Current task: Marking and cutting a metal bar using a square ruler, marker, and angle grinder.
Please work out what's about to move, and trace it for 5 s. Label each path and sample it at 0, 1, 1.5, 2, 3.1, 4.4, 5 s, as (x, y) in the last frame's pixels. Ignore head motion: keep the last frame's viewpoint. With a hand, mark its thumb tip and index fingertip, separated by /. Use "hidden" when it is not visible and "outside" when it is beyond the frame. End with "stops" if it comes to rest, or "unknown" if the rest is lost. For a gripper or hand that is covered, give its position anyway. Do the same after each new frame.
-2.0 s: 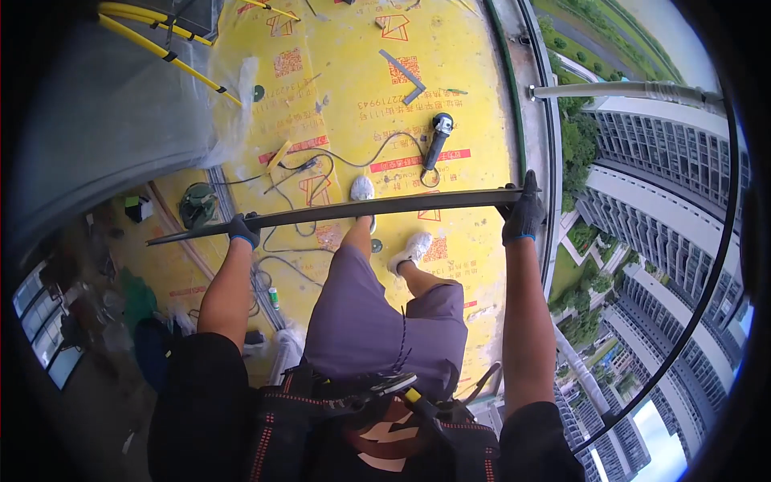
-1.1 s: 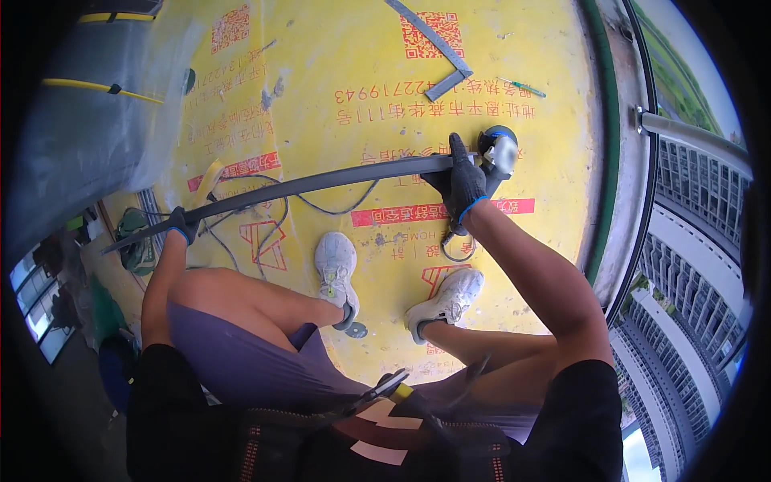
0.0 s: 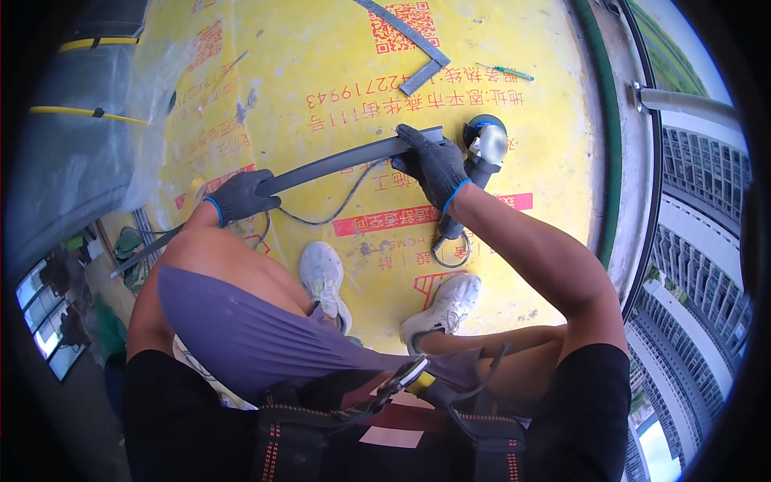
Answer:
long dark metal bar: (247, 195) (274, 161) (268, 176) (270, 178) (285, 170) (282, 174) (276, 180)
L-shaped metal square ruler: (420, 41) (420, 41) (413, 47) (457, 59) (402, 92) stops
green long-tip marker: (511, 72) (511, 72) (511, 72) hidden (519, 74) (480, 154) (474, 186)
left hand: (276, 209)/(270, 196) (309, 174)/(303, 166) (296, 168)/(291, 156) (308, 171)/(307, 142) (323, 170)/(323, 141) (326, 174)/(323, 147) (327, 180)/(318, 169)
right hand: (403, 129)/(402, 135) (459, 68)/(456, 82) (434, 70)/(442, 81) (480, 90)/(474, 86) (475, 79)/(476, 92) (460, 145)/(455, 152) (461, 183)/(451, 181)

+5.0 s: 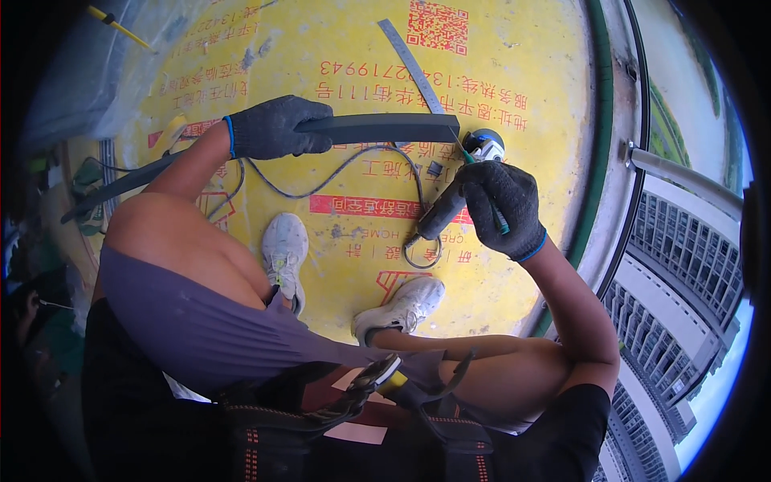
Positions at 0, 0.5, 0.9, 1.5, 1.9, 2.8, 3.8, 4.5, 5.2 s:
long dark metal bar: (275, 134) (274, 140) (272, 138) (255, 89) (290, 98) (315, 186) (311, 218) (300, 222) (295, 218)
L-shaped metal square ruler: (422, 86) (422, 86) (422, 86) (420, 90) (615, 101) (529, 147) (699, 343) (515, 253) (522, 247)
green long-tip marker: (484, 190) (481, 206) (534, 141) (568, 163) (595, 184) (512, 268) (585, 418) (469, 287) (494, 271)
left hand: (330, 147)/(320, 135) (328, 149)/(318, 145) (317, 161)/(317, 150) (314, 97)/(308, 66) (316, 133)/(339, 83) (489, 199)/(512, 177) (491, 222)/(506, 190) (505, 249)/(521, 189) (494, 244)/(515, 192)
right hand: (472, 185)/(464, 180) (469, 199)/(459, 196) (517, 130)/(502, 129) (414, 120)/(424, 134) (572, 150)/(564, 148) (482, 227)/(440, 237) (601, 371)/(589, 337) (400, 243)/(450, 268) (449, 252)/(481, 243)

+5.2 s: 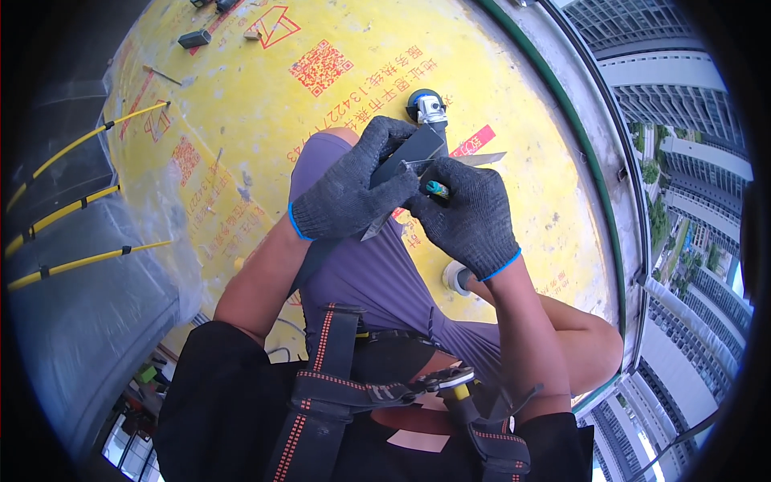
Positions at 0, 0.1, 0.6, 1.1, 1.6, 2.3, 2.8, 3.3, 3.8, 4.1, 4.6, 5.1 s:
long dark metal bar: (325, 247) (325, 249) (334, 241) (336, 234) (339, 241) (343, 242) (345, 245) (347, 239) (340, 227) (337, 227) (335, 226) (330, 229)
L-shaped metal square ruler: (434, 165) (434, 175) (433, 171) (424, 175) (416, 186) (415, 195) (417, 197) (415, 189) (415, 174) stops
green long-tip marker: (435, 189) (466, 174) (470, 186) (451, 193) (449, 200) (452, 208) (457, 217) (450, 210) (459, 180) (453, 178) (456, 175) (465, 169)
left hand: (418, 179)/(414, 140) (414, 169)/(416, 143) (376, 163)/(399, 137) (342, 152)/(376, 134) (375, 157)/(392, 151) (406, 170)/(403, 171) (416, 167)/(406, 174) (418, 164)/(406, 172) (413, 143)/(406, 152) (410, 138)/(405, 150) (408, 140)/(404, 151) (420, 137)/(406, 149)
right hand: (413, 200)/(427, 180) (417, 191)/(450, 163) (436, 181)/(441, 192) (425, 175)/(430, 190) (417, 185)/(424, 208) (418, 188)/(419, 221) (422, 201)/(422, 222) (417, 191)/(423, 215) (418, 169)/(427, 188) (418, 164)/(427, 181) (420, 160)/(428, 177) (421, 159)/(430, 173)

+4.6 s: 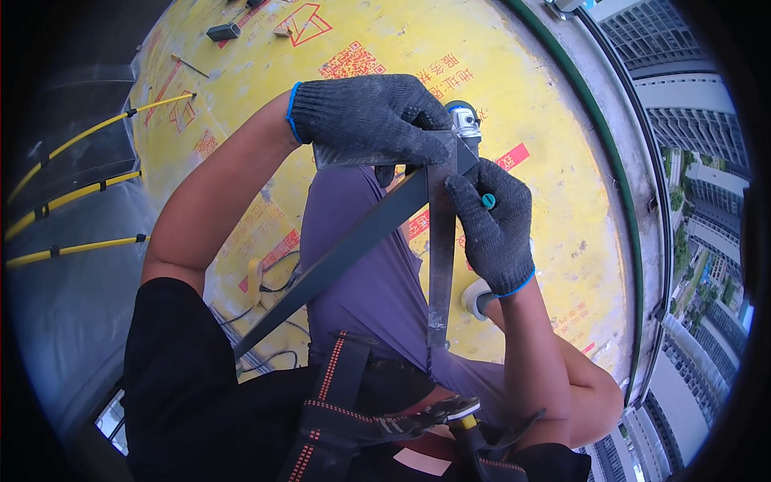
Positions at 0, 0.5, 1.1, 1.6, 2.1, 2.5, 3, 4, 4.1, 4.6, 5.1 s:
long dark metal bar: (352, 246) (345, 249) (350, 226) (353, 222) (362, 216) (360, 216) (352, 222) (347, 225) stops
L-shaped metal square ruler: (442, 190) (443, 191) (433, 169) (427, 169) (428, 167) (430, 168) (434, 170) stops
green long-tip marker: (488, 201) (498, 196) (480, 170) (480, 166) (473, 168) (478, 169) (493, 169) (496, 169) (501, 170) (555, 185) (502, 185)
left hand: (439, 158)/(434, 169) (452, 156)/(436, 168) (444, 128)/(418, 143) (434, 131)/(416, 146) (436, 132)/(423, 143) (444, 134)/(425, 145) (438, 140)/(418, 145) (439, 143)/(421, 143) (440, 143)/(421, 142) (442, 145)/(427, 147) (441, 145)/(428, 147)
right hand: (450, 181)/(457, 200) (451, 181)/(459, 197) (443, 146)/(457, 170) (437, 153)/(447, 171) (437, 155)/(442, 160) (436, 155)/(444, 168) (440, 158)/(451, 174) (449, 158)/(449, 167) (459, 151)/(452, 160) (610, 227)/(561, 157) (515, 186)/(497, 161)

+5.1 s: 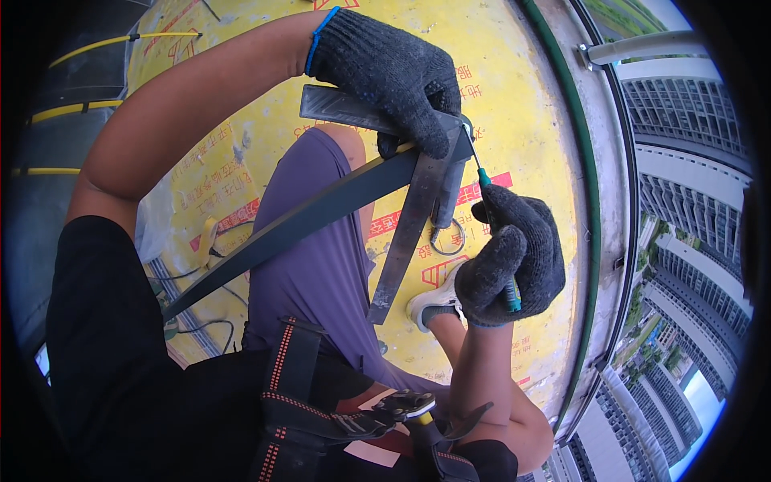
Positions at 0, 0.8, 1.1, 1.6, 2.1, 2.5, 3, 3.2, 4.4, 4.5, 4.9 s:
long dark metal bar: (313, 214) (317, 210) (315, 209) (282, 221) (281, 227) (280, 220) stops
L-shaped metal square ruler: (428, 180) (427, 179) (430, 175) (489, 168) (416, 181) (431, 160) (433, 162) stops
green long-tip marker: (495, 217) (530, 238) (464, 227) (514, 226) (465, 195) (458, 184) (460, 183) (546, 227) (491, 208) (491, 207) (483, 218)
left hand: (441, 156)/(425, 153) (441, 146)/(422, 144) (421, 132)/(419, 131) (401, 163)/(431, 146) (403, 194)/(431, 173) (415, 179)/(421, 144) (405, 183)/(412, 164) (395, 180)/(408, 163) (398, 182)/(400, 166) (394, 183)/(395, 170) (407, 179)/(410, 159)
right hand: (511, 223)/(495, 190) (496, 193)/(476, 199) (417, 197)/(418, 213) (483, 202)/(470, 200) (438, 193)/(441, 190) (433, 171)/(436, 174) (434, 168)/(435, 168) (537, 173)/(503, 160) (521, 207)/(473, 192) (521, 208)/(477, 195) (468, 183)/(463, 177)

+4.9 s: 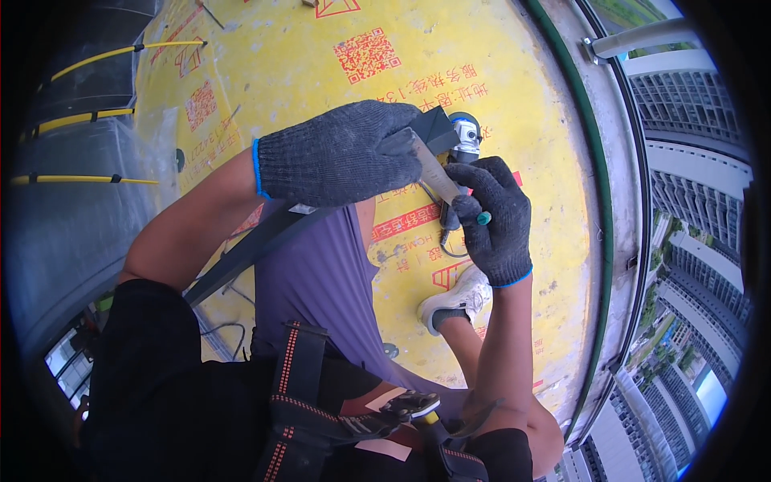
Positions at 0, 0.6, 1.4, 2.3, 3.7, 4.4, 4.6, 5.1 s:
long dark metal bar: (287, 222) (284, 195) (259, 225) (273, 189) (358, 181) (367, 169) (373, 159) (392, 167)
L-shaped metal square ruler: (430, 166) (422, 130) (323, 90) stops
green long-tip marker: (482, 218) (526, 182) (394, 80) (394, 80) hidden hidden hidden hidden
corded angle grinder: (461, 159) (461, 159) (461, 159) (529, 180) (550, 257) (529, 269) (525, 284) (514, 281)
left hand: (408, 180)/(412, 160) (353, 133)/(372, 124) (319, 220)/(315, 185) (364, 152)/(369, 136) (374, 205)/(357, 187) (377, 191)/(367, 164) (382, 181)/(371, 154) (391, 191)/(380, 158)
right hand: (472, 183)/(468, 176) (504, 158)/(501, 171) (412, 63)/(437, 67) (542, 143)/(522, 139) (569, 233)/(532, 214) (509, 277)/(513, 259) (504, 293)/(511, 271) (495, 289)/(501, 268)

